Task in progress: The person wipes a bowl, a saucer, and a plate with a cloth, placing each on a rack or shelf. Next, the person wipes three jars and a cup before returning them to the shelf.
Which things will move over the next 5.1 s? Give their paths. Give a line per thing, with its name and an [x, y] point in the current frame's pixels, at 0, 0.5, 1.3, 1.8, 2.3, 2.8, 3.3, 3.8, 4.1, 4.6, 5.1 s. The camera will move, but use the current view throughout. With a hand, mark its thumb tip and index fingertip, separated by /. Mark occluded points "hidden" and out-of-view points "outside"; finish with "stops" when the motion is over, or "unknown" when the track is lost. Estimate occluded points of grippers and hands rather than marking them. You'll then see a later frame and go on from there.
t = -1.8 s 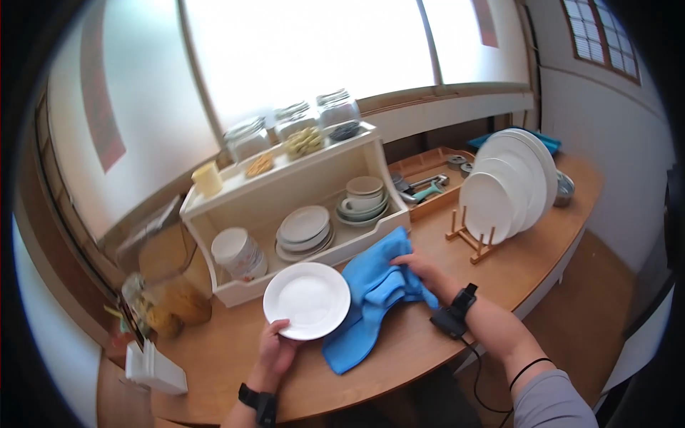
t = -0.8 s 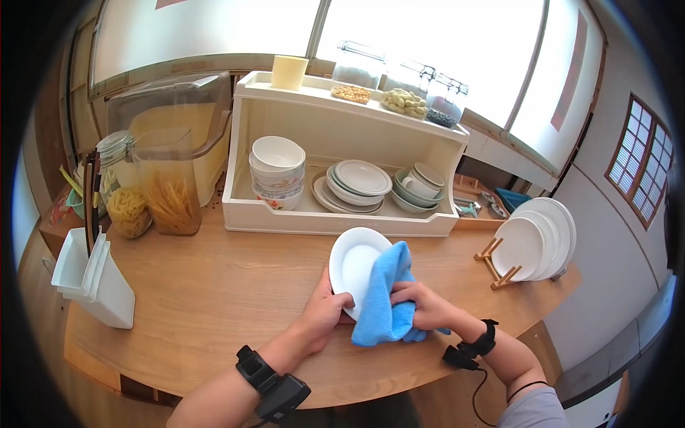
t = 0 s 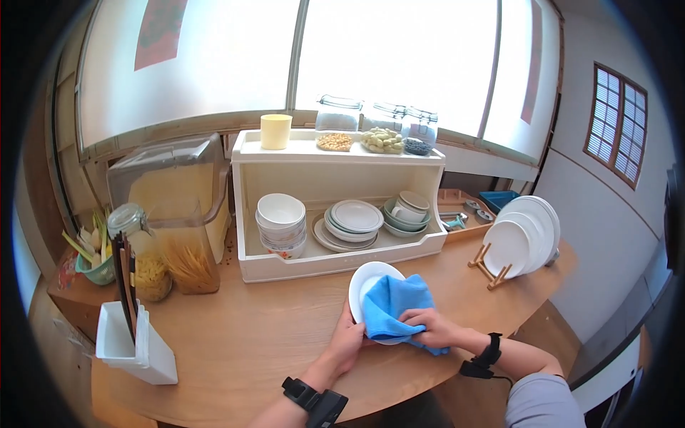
blue cloth: [396, 305] [388, 285] [387, 274] [435, 282] [429, 324] [420, 339] [438, 365] [412, 344] [414, 337] [411, 325] [408, 323]
small white shallow bowl: [375, 300] [376, 312] [368, 324] [382, 311] [353, 317] [340, 304] [381, 328] [360, 291] [508, 247] [518, 242] [509, 241]
left hand: [374, 324]/[363, 293] [375, 329]/[367, 295] [374, 330]/[366, 302] [385, 324]/[374, 295] [367, 298]/[363, 291] [359, 291]/[364, 282] [403, 299]/[394, 290] [374, 267]/[366, 267] [533, 239]/[540, 232] [534, 232]/[540, 231] [523, 225]/[530, 225]
right hand: [412, 334]/[399, 330] [379, 316]/[375, 295] [395, 307]/[377, 299] [438, 295]/[429, 284] [423, 296]/[412, 285] [414, 320]/[400, 310] [418, 319]/[398, 310] [405, 314]/[394, 309] [412, 314]/[408, 313] [413, 315]/[407, 314] [412, 318]/[401, 313]

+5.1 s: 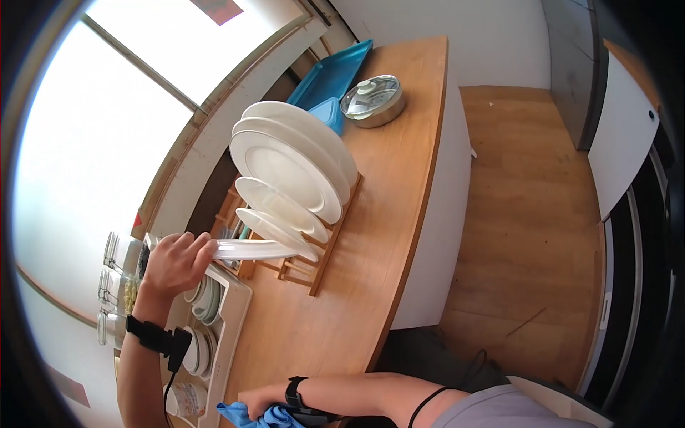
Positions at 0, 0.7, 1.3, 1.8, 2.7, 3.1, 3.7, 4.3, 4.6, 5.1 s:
blue cloth: [262, 418] [263, 420] [263, 420] [264, 419] [280, 415] [246, 395] [232, 421] [230, 416] [231, 402] [231, 409]
small white shallow bowl: [249, 249] [267, 264] [269, 254] stops
small white saucer: [277, 232] [277, 232] [277, 232] [288, 238] [185, 373] [233, 401] [246, 396] [263, 407] [247, 398] [245, 401]
left hand: [209, 253]/[210, 244] [227, 256]/[226, 254] [239, 229]/[244, 223] [264, 219]/[273, 217] [181, 405]/[169, 387] outside/[224, 414] outside/[243, 413] outside/[247, 417] outside/[240, 419] [227, 426]/[231, 415]
right hand: [256, 419]/[250, 417] [255, 419]/[251, 416] [255, 420]/[252, 417] [255, 420]/[252, 417] [233, 391]/[226, 386] [224, 373]/[223, 364] [245, 425]/[233, 427] [245, 421]/[232, 423] [246, 409]/[235, 410] [247, 415]/[240, 419]

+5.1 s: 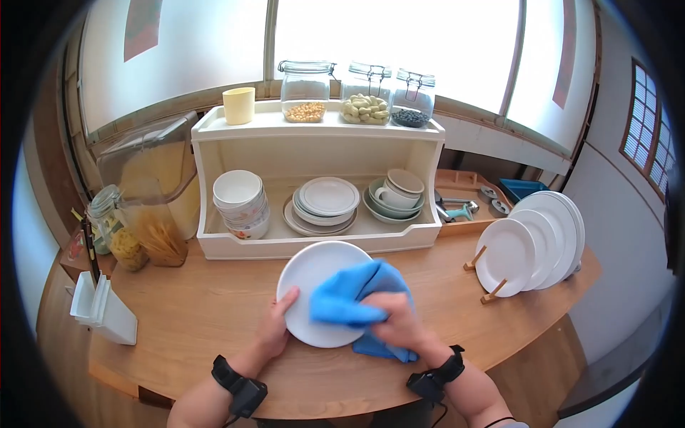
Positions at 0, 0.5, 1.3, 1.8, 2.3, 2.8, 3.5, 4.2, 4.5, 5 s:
blue cloth: [362, 300] [393, 283] [381, 362] [375, 403] [350, 295] [369, 354] [367, 317] [370, 309] [370, 299] [373, 302]
small white saucer: [326, 293] [346, 321] [332, 315] [346, 331] [373, 360] [302, 289] [362, 298] [587, 255] [563, 264] [548, 270]
left hand: [297, 296]/[309, 291] [309, 296]/[321, 299] [296, 288]/[312, 290] [303, 297]/[316, 300] [337, 319]/[346, 320] [270, 278]/[293, 272] [367, 267]/[356, 256] [592, 238]/[601, 243] [567, 251]/[577, 255] [554, 254]/[563, 259]
right hand: [371, 322]/[358, 317] [393, 299]/[380, 283] [359, 315]/[353, 300] [355, 327]/[347, 310] [360, 361]/[347, 343] [361, 298]/[356, 286] [386, 275]/[381, 270] [389, 284]/[380, 281] [385, 284]/[376, 284] [387, 290]/[379, 287]

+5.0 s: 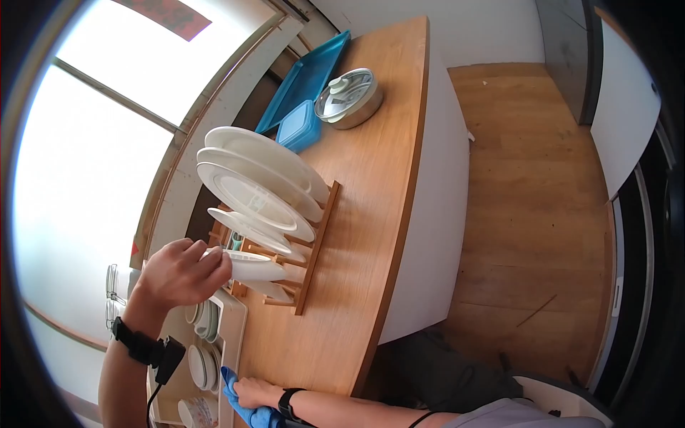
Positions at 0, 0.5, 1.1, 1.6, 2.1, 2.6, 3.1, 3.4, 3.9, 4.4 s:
blue cloth: [248, 409] [250, 410] [252, 411] [253, 411] [270, 413] [274, 395] [241, 395] [236, 412] [253, 422] outside
small white saucer: [246, 266] [263, 265] [243, 254] stops
medium white rimmed plate: [258, 234] [258, 234] [258, 234] [267, 238] [116, 219] [210, 402] [240, 413] [240, 415] [245, 417] [236, 414]
left hand: [214, 268]/[219, 259] [215, 256]/[217, 252] [211, 245]/[219, 239] [240, 222]/[248, 217] [89, 238]/[90, 223] outside/[199, 414] outside/[239, 424] outside/[243, 426] stops
right hand: [243, 397]/[245, 394] [244, 397]/[245, 394] [244, 395]/[246, 393] [242, 395]/[245, 392] [243, 392]/[245, 384] [235, 360]/[235, 358] [220, 377]/[221, 375] [238, 416]/[219, 398] [257, 425]/[244, 417] outside

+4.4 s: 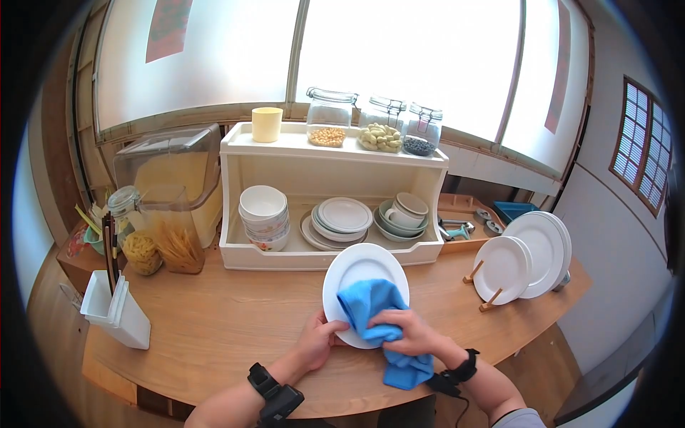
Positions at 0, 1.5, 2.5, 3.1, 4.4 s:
blue cloth: [383, 321] [385, 390] [381, 331] [371, 384] [388, 301]
medium white rimmed plate: [365, 293] [349, 305] [329, 300] [329, 307] [574, 259]
left hand: [347, 323]/[350, 308] [316, 288]/[325, 286] [320, 287]/[338, 292] [322, 289]/[335, 286] [589, 242]/[599, 241]
right hand: [386, 340]/[372, 321] [362, 317]/[350, 301] [380, 316]/[371, 285] [350, 320]/[339, 301] [390, 296]/[387, 280]

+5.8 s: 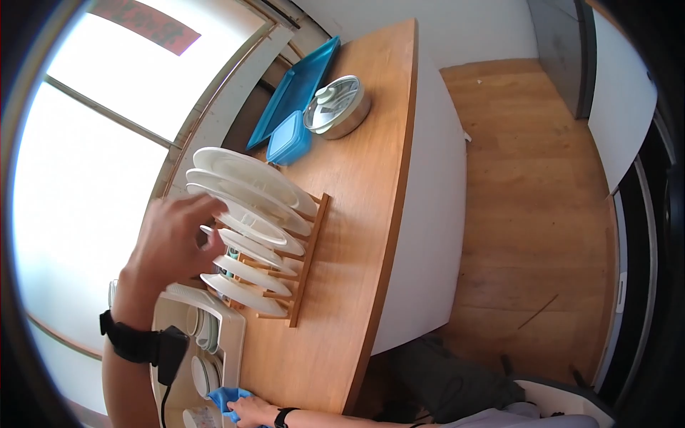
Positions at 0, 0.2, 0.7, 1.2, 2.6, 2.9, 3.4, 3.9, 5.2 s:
blue cloth: [228, 402] [231, 405] [232, 405] [236, 408] [243, 389] [237, 384] [201, 421] [230, 412] [184, 427]
large white plate with thin rim line: [248, 219] [248, 219] [256, 225] [254, 230] [248, 407] [243, 408] [243, 412] [241, 413] [256, 409]
left hand: [212, 228]/[222, 217] [205, 196]/[211, 186] [220, 201]/[215, 204] [206, 214]/[204, 223] outside outside outside outside outside
right hand: [242, 420]/[235, 410] [244, 419]/[236, 410] [243, 419]/[235, 409] [241, 420]/[232, 408] [224, 376]/[221, 373] [217, 373]/[210, 361] outside/[202, 424] [238, 417]/[227, 413] outside

